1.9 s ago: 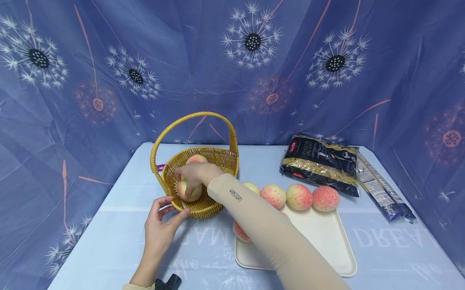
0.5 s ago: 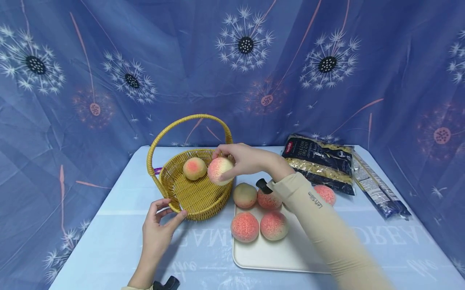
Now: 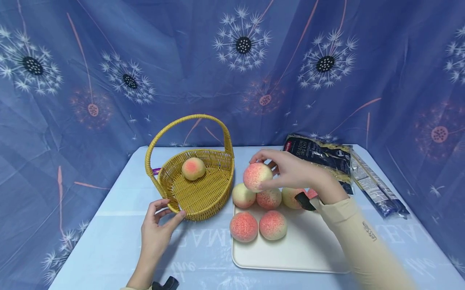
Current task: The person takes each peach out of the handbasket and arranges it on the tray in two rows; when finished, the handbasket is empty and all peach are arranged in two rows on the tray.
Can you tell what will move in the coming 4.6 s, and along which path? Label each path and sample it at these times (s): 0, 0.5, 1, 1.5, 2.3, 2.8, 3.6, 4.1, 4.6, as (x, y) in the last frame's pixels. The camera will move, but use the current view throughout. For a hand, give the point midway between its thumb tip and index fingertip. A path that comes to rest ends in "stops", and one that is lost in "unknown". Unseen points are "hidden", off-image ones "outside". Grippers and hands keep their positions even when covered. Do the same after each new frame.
pink speckled peach: (258, 177) (291, 189) (313, 209) (315, 221) (308, 224) (302, 227) stops
right hand: (255, 176) (289, 189) (312, 208) (317, 222) (309, 224) (302, 228) (301, 227) (301, 225) (287, 201)

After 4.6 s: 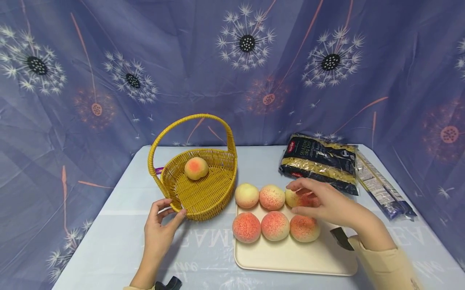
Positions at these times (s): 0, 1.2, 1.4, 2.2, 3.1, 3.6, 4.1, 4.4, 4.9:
yellow peach with red blush: (196, 168) (195, 167) (195, 168) (196, 169) (198, 173) (202, 177) (196, 174) (201, 169) (226, 163)
right hand: (290, 202) (198, 166) (193, 166) (190, 167) (191, 172) (194, 178) (191, 175) (196, 170) (223, 163)

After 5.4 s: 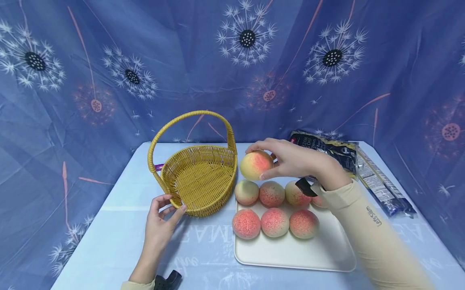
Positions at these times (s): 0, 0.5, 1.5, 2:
yellow peach with red blush: (256, 165) (294, 173) (338, 210) hidden
right hand: (254, 166) (293, 173) (338, 210) unknown

